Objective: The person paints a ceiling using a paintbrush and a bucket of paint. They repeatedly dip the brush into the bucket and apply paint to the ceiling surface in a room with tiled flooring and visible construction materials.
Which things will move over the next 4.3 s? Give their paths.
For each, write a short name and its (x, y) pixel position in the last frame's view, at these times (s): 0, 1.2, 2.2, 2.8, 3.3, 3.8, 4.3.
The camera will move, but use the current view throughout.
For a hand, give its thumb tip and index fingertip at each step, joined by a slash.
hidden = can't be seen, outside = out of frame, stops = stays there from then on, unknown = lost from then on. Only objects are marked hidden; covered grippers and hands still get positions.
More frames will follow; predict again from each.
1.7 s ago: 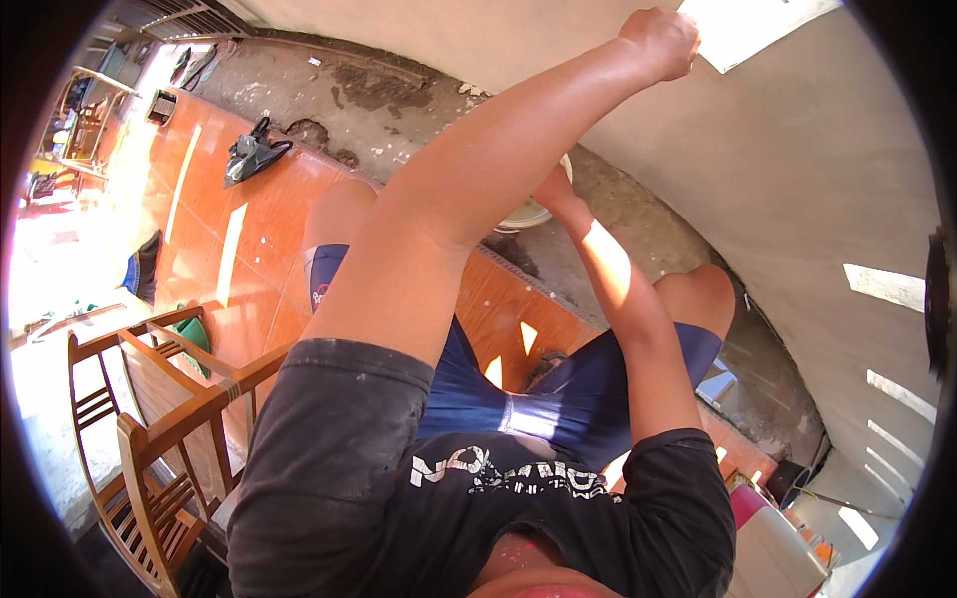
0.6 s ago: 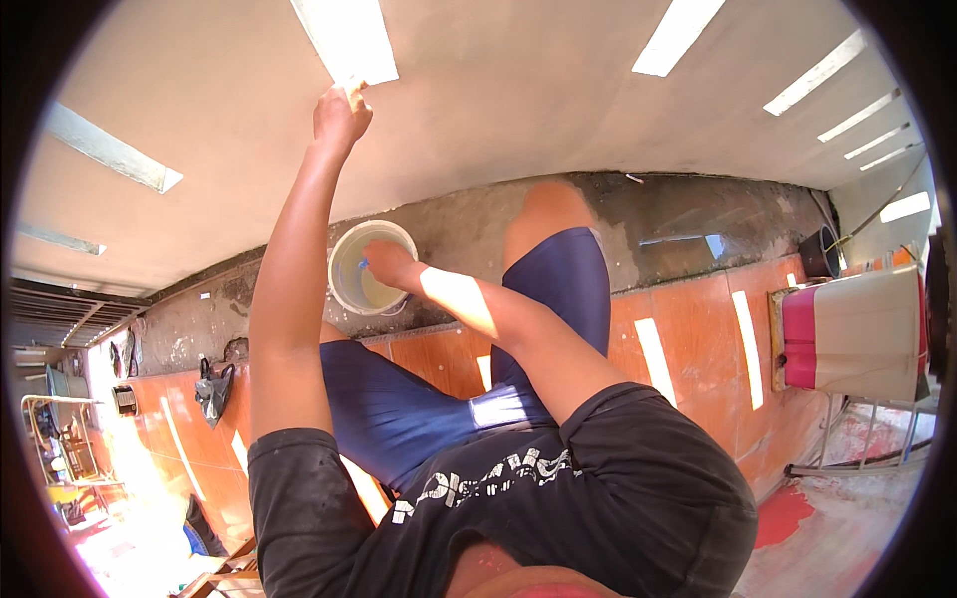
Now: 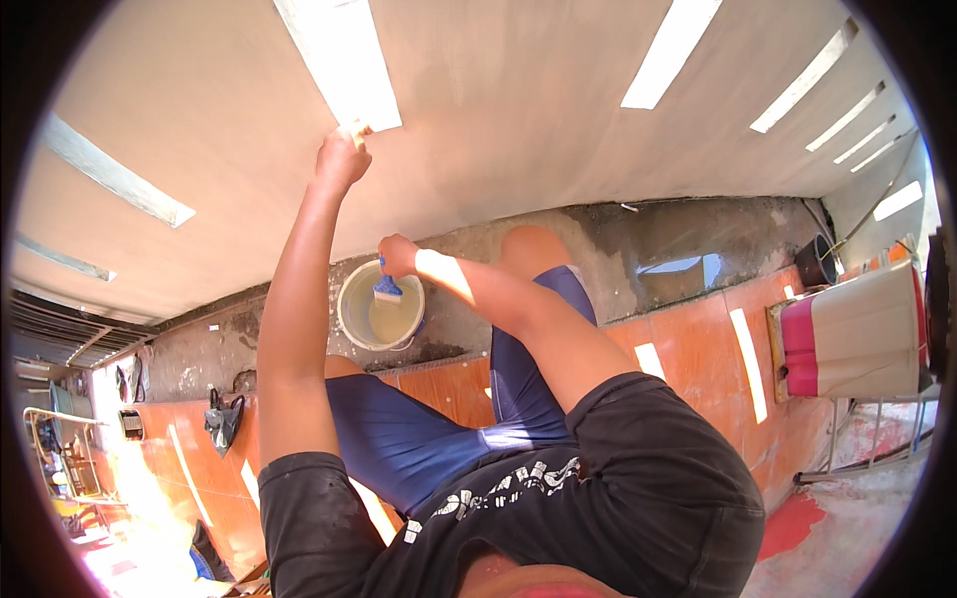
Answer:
blue-handled paintbrush: (386, 286) (540, 148) (567, 233) (573, 208) (553, 226) (585, 226) (592, 184)
right hand: (382, 268)/(389, 262) (577, 179)/(569, 176) (570, 245)/(569, 241) (575, 227)/(577, 222) (558, 235)/(562, 233) (588, 238)/(591, 234) (601, 198)/(599, 194)

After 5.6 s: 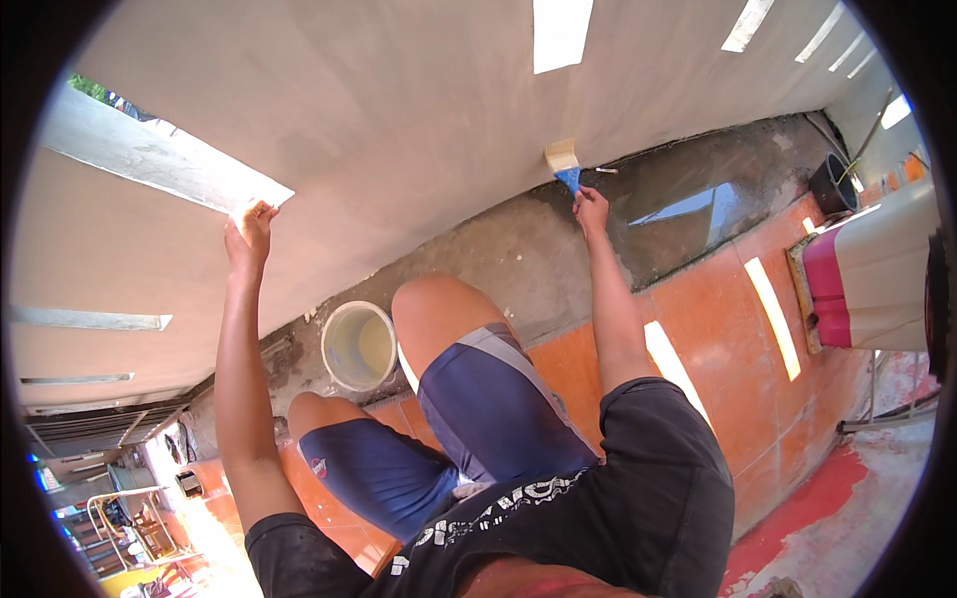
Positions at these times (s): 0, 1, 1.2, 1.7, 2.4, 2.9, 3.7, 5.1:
blue-handled paintbrush: (567, 173) (548, 200) (521, 189) (482, 74) outside (562, 180) (572, 190) (546, 136)
right hand: (575, 192)/(575, 188) (557, 213)/(559, 208) (535, 203)/(538, 198) (502, 117)/(502, 104) (552, 55)/(547, 42) (572, 192)/(571, 191) (582, 205)/(583, 201) (563, 154)/(564, 151)

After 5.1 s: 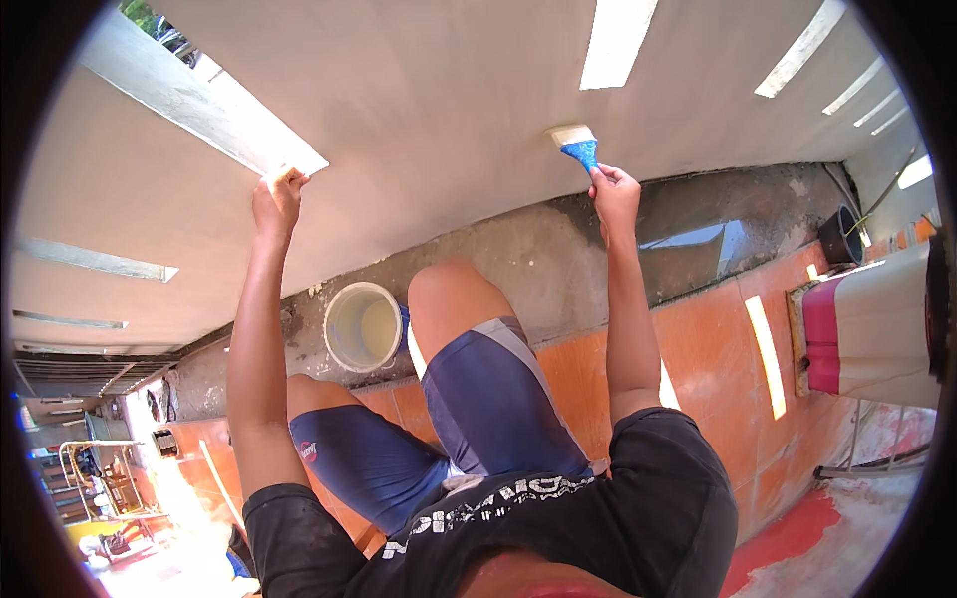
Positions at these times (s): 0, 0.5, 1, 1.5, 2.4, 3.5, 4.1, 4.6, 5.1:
blue-handled paintbrush: (579, 149) (590, 14) (521, 132) (332, 256) (365, 320) hidden hidden hidden (79, 327)
white and blue paint bucket: (365, 326) (365, 326) (365, 326) (365, 326) (350, 352) (213, 469) hidden hidden hidden
left hand: (303, 178)/(297, 179) (309, 170)/(306, 176) (324, 170)/(320, 170) (322, 368)/(326, 373) (342, 363)/(343, 364) (170, 467)/(192, 472) unknown
right hand: (592, 170)/(593, 167) (604, 60)/(605, 57) (556, 163)/(557, 156) (358, 252)/(355, 246) (394, 342)/(391, 329) unknown

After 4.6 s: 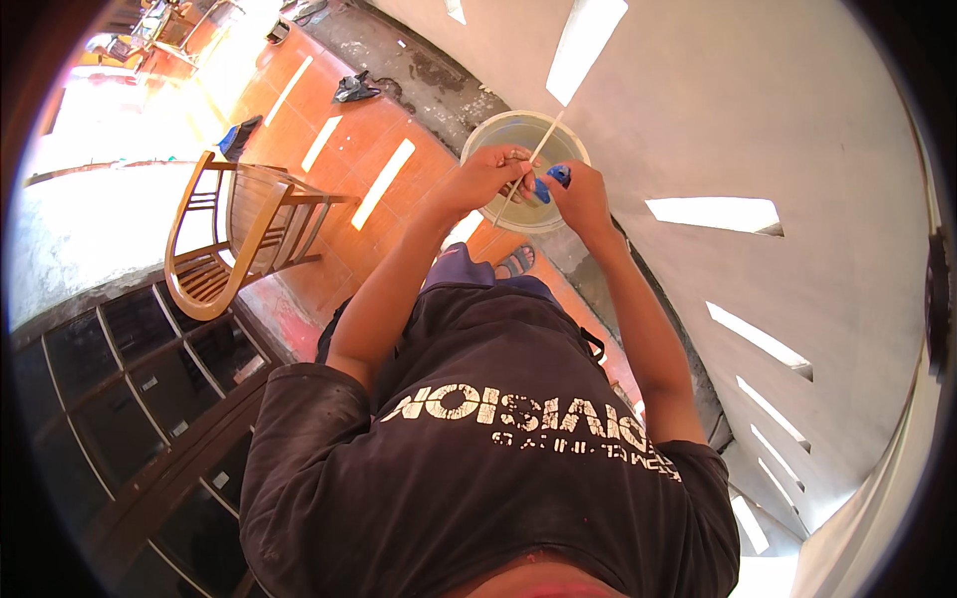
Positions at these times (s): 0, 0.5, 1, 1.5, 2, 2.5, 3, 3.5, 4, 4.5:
blue-handled paintbrush: (549, 182) (544, 175) (557, 184) (563, 173) (544, 137) (537, 148) (546, 189) (712, 247) (749, 241) (877, 260)
white and blue paint bucket: (525, 172) (531, 171) (545, 179) (552, 159) (519, 117) (523, 110) (544, 123) (534, 122) (532, 141) (562, 173)
left hand: (528, 163)/(536, 171) (536, 161)/(543, 170) (554, 167)/(559, 176) (559, 147)/(565, 157) (535, 103)/(541, 117) (532, 100)/(529, 107) (550, 111)/(552, 118) (538, 109)/(536, 117) (532, 117)/(536, 127) (562, 150)/(557, 155)
right hand: (545, 180)/(555, 176) (530, 178)/(542, 181) (551, 177)/(556, 183) (553, 166)/(560, 170) (548, 137)/(560, 138) (554, 152)/(556, 155) (542, 222)/(544, 218) (677, 276)/(685, 268) (726, 258)/(736, 250) (842, 285)/(855, 274)

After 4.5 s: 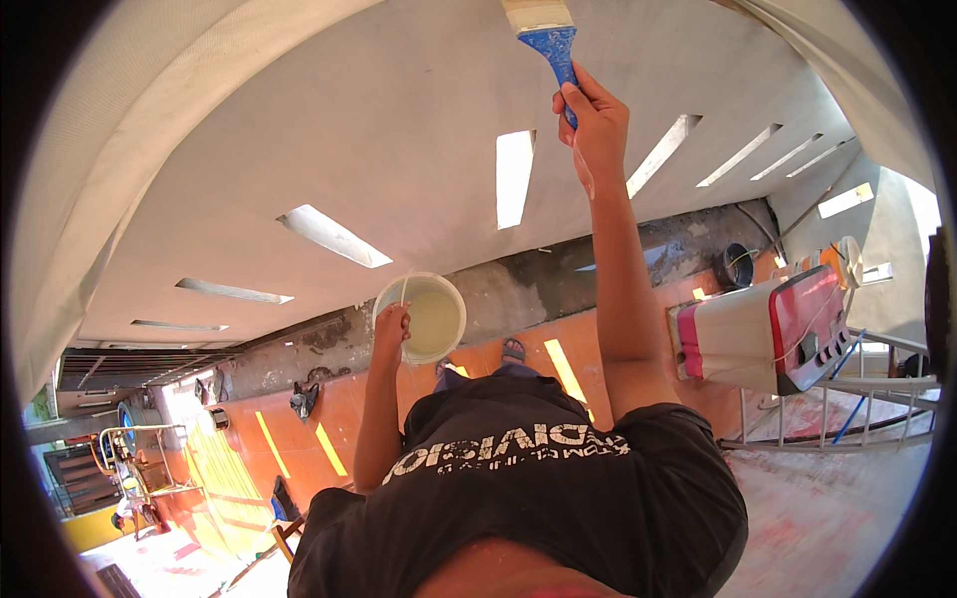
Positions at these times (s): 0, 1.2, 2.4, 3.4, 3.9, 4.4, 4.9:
blue-handled paintbrush: (549, 40) (495, 96) (439, 179) (451, 1) (461, 158) (407, 80) (476, 82)
white and blue paint bucket: (420, 317) (408, 306) (372, 319) stops
left hand: (406, 306)/(408, 311) (403, 293)/(405, 299) (367, 304)/(371, 307) (364, 311)/(367, 315) (364, 302)/(365, 309) stops
right hand: (568, 95)/(564, 71) (516, 127)/(508, 111) (452, 193)/(450, 183) outside (471, 177)/(467, 167) (426, 121)/(426, 97) (492, 114)/(493, 97)

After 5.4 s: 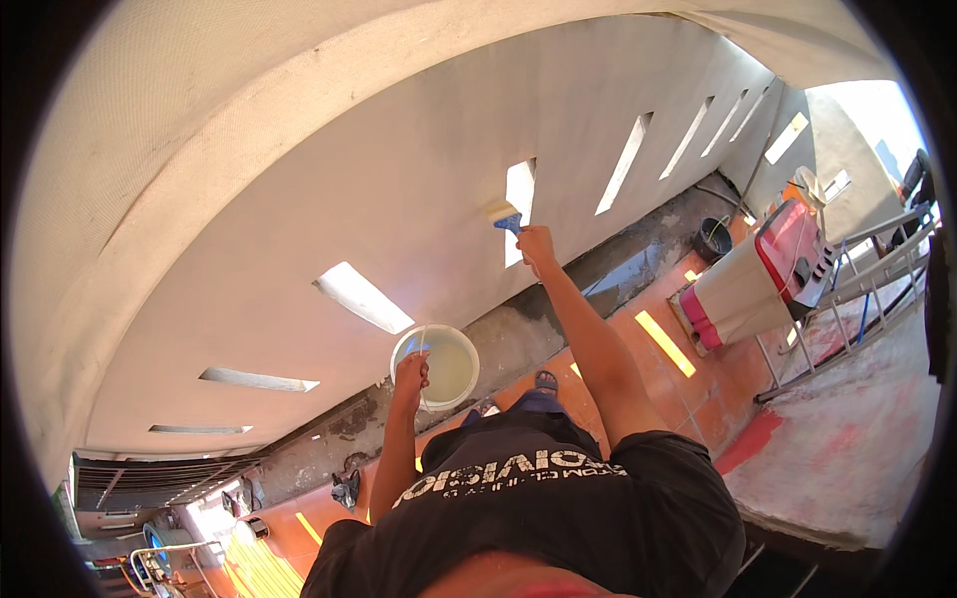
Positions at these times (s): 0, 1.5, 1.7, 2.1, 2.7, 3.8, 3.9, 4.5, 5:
blue-handled paintbrush: (508, 221) (514, 116) (522, 190) (564, 94) (577, 226) (557, 317) (554, 320) (553, 326) (547, 321)
white and blue paint bucket: (435, 366) (443, 365) (452, 362) (490, 347) (530, 342) (564, 335) (569, 334) (571, 331) (562, 332)
left hand: (426, 352)/(427, 357) (434, 350)/(436, 356) (441, 348)/(443, 355) (477, 339)/(482, 344) (521, 342)/(521, 338) (552, 329)/(542, 323) (556, 324)/(546, 319) (554, 316)/(545, 313) (546, 323)/(538, 318)
right hand: (517, 233)/(514, 230) (536, 140)/(529, 127) (542, 206)/(534, 198) (590, 128)/(579, 116) (595, 237)/(589, 234) (552, 317)/(544, 311) (551, 324)/(543, 317) stops

